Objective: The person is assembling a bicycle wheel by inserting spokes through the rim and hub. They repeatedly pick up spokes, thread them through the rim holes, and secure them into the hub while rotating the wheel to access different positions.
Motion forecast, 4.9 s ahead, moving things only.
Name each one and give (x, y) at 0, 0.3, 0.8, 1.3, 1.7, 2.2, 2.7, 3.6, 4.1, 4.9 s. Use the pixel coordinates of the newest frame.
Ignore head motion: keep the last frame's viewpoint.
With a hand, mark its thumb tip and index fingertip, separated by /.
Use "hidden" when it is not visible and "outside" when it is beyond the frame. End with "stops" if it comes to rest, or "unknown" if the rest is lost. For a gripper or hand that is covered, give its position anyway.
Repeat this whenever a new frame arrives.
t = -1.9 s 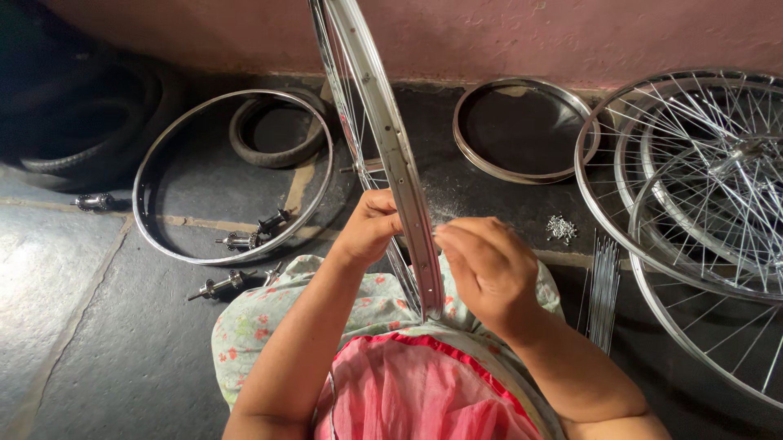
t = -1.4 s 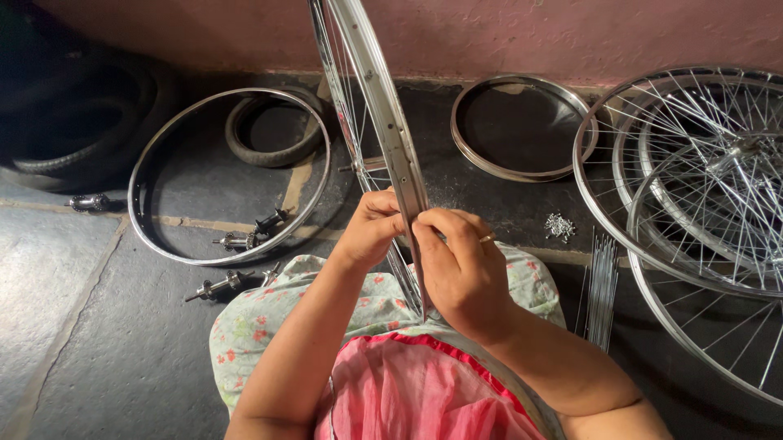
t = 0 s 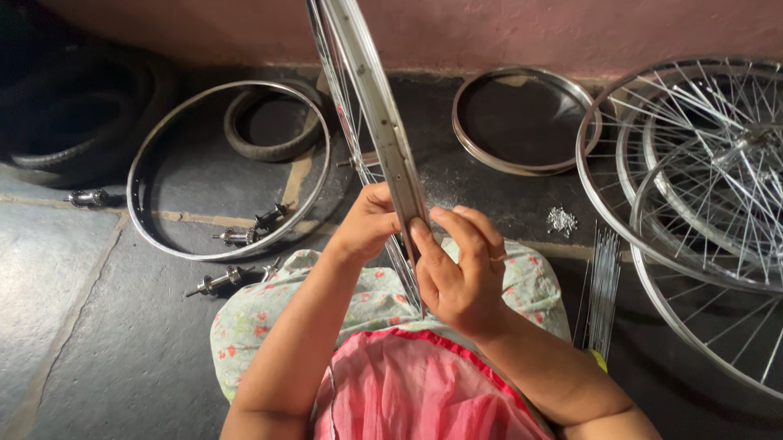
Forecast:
partly laced silver bicycle wheel: (372, 154) (369, 151) (374, 149) (380, 149) (386, 147) (388, 145) (396, 142) (371, 143) (380, 153) (385, 126)
left hand: (409, 220)/(415, 215) (406, 215)/(416, 217) (408, 215)/(417, 221) (405, 220)/(410, 222) (413, 211)/(422, 214) (414, 208)/(423, 220) (415, 195)/(429, 208) (312, 259)/(304, 213) (295, 283)/(284, 246) (309, 188)/(293, 119)
right hand: (426, 247)/(419, 222) (430, 253)/(439, 222) (427, 273)/(448, 239) (427, 273)/(441, 240) (431, 269)/(440, 239) (428, 272)/(437, 242) (430, 265)/(440, 234) (587, 291)/(625, 285) (605, 300)/(620, 308) (631, 307)/(634, 301)

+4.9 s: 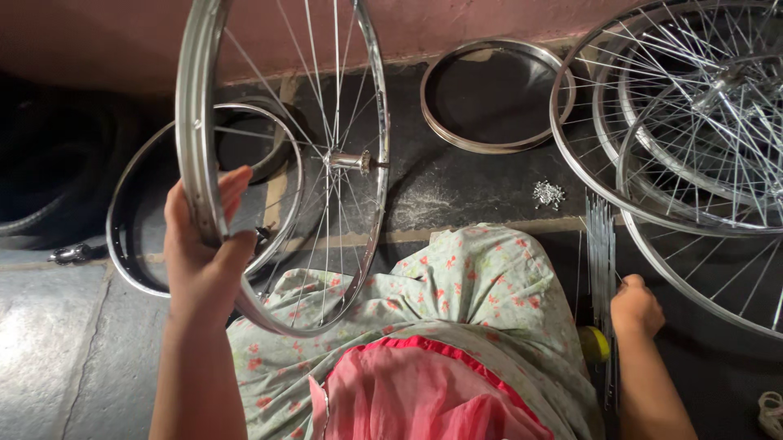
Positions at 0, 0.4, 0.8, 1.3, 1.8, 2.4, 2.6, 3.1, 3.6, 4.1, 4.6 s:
partly laced silver bicycle wheel: (313, 156) (301, 163) (286, 153) (293, 128) (305, 115) (308, 126) (310, 126) (320, 129) (340, 136) (328, 147) (329, 146)
thin steel spoke: (615, 274) (551, 215) (489, 124) (425, 136) (433, 129) (433, 136) (418, 140) (375, 138) (387, 140) (379, 145) (320, 148)
left hand: (242, 238)/(206, 171) (243, 292)/(196, 229) (230, 287)/(178, 225) (234, 243)/(185, 188) (250, 217)/(205, 164) (254, 238)/(211, 185) (259, 240)/(215, 185) (296, 264)/(250, 213) (350, 293)/(315, 261) (312, 154)/(314, 148) (271, 139)/(273, 139)
right hand: (624, 281)/(626, 274) (557, 242)/(548, 232) (507, 130)/(493, 123) (462, 136)/(451, 137) (467, 125)/(456, 127) (469, 132)/(459, 132) (455, 138)/(445, 138) (422, 150)/(404, 143) (420, 148)/(408, 140) (416, 153)/(407, 148) (417, 151)/(415, 137)

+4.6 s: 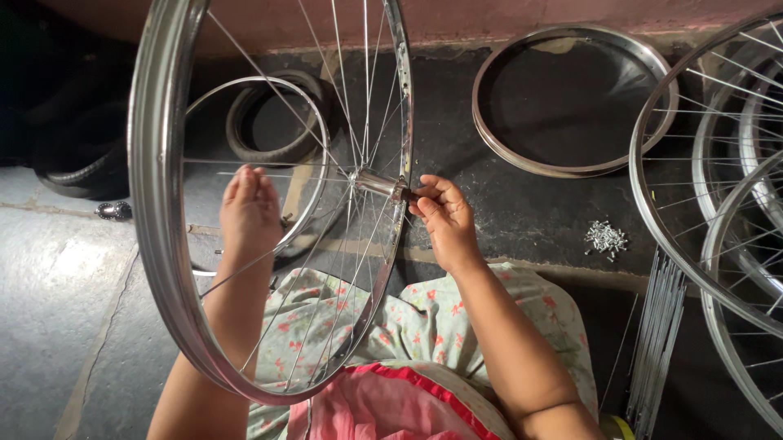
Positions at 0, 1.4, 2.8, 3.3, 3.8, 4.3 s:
partly laced silver bicycle wheel: (312, 182) (299, 189) (277, 206) (273, 210) (281, 206) (299, 205)
thin steel spoke: (306, 178) (274, 141) (250, 263) (256, 277) hidden hidden
left hand: (245, 166)/(249, 166) (211, 77)/(226, 81) (161, 358)/(188, 264) (191, 371)/(196, 312) (218, 394)/(245, 360) (242, 398)/(257, 390)
right hand: (422, 200)/(422, 181) (396, 212)/(394, 205) (363, 239)/(354, 209) (352, 255)/(344, 215) (343, 258)/(350, 210) (379, 241)/(360, 205)

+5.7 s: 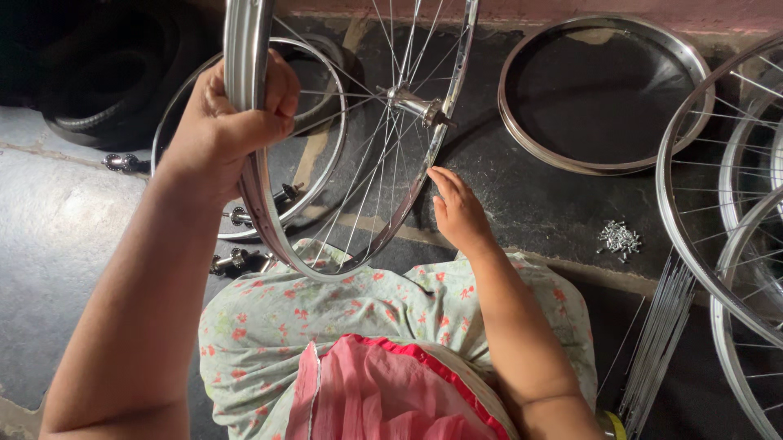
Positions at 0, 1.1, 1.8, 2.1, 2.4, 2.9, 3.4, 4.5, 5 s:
partly laced silver bicycle wheel: (361, 104) (357, 152) (300, 186) (286, 225) (311, 255) (308, 254) (315, 249) (268, 255) (269, 253)
left hand: (282, 130)/(262, 116) (313, 252)/(298, 252) (293, 292)/(286, 282) (322, 323)/(315, 290) (340, 391)/(337, 362) (333, 373)/(349, 369) (320, 368)/(345, 354) (292, 354)/(310, 347) (295, 350)/(311, 345)
right hand: (436, 198)/(430, 169) (624, 263)/(629, 256) (593, 311)/(596, 309) (477, 386)/(476, 381) outside outside outside (238, 432)/(196, 438) (232, 427)/outside

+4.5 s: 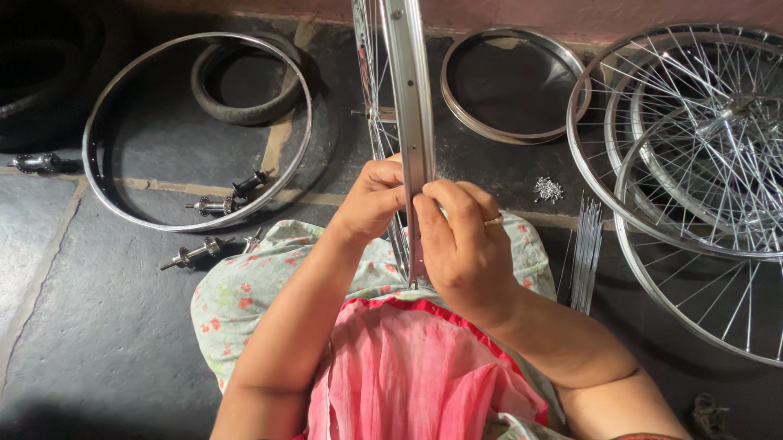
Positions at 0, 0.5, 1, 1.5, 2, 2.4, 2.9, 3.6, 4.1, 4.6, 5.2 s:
partly laced silver bicycle wheel: (396, 116) (397, 115) (406, 113) (410, 112) (411, 112) (405, 114) (407, 109) (400, 108) (405, 112) (408, 111) (411, 109)
left hand: (416, 193)/(423, 191) (417, 189)/(423, 190) (425, 190)/(429, 189) (429, 189)/(435, 188) (426, 197)/(430, 191) (423, 195)/(429, 202) (426, 196)/(435, 201) (420, 193)/(430, 198) (423, 196)/(429, 197) (424, 199)/(427, 198) (419, 198)/(438, 185)
right hand: (425, 207)/(418, 192) (422, 203)/(418, 194) (429, 200)/(428, 191) (437, 200)/(436, 191) (442, 222)/(435, 201) (437, 237)/(433, 212) (440, 242)/(433, 216) (432, 261)/(427, 235) stops

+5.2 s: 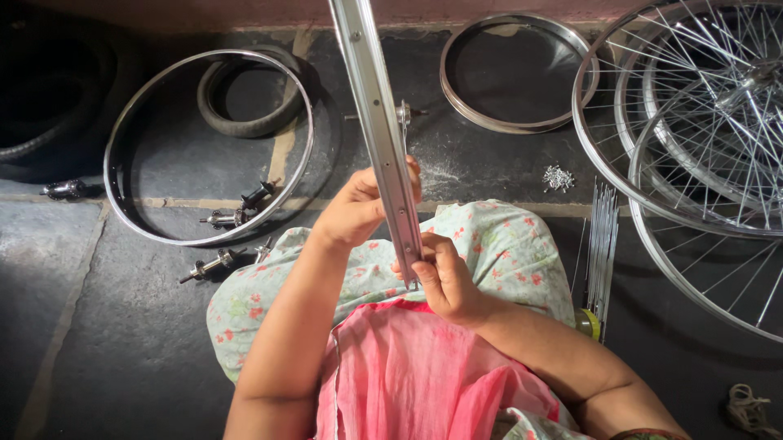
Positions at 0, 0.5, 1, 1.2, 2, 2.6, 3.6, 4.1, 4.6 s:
partly laced silver bicycle wheel: (380, 117) (381, 118) (385, 117) (391, 116) (394, 106) (378, 107) (368, 89) (347, 83) (322, 84)
left hand: (392, 207)/(412, 192) (396, 198)/(419, 203) (402, 246)/(403, 239) (410, 247)/(409, 238) (373, 196)/(373, 167) (387, 144)/(394, 138) (332, 209)/(317, 159) (315, 199)/(273, 165) (261, 192)/(218, 119)
right hand: (419, 265)/(413, 241) (419, 267)/(414, 242) (419, 253)/(408, 248) (422, 250)/(405, 242) (417, 251)/(406, 243) (417, 260)/(405, 259) (584, 235)/(612, 221) (599, 259)/(611, 262) (626, 266)/(635, 268)

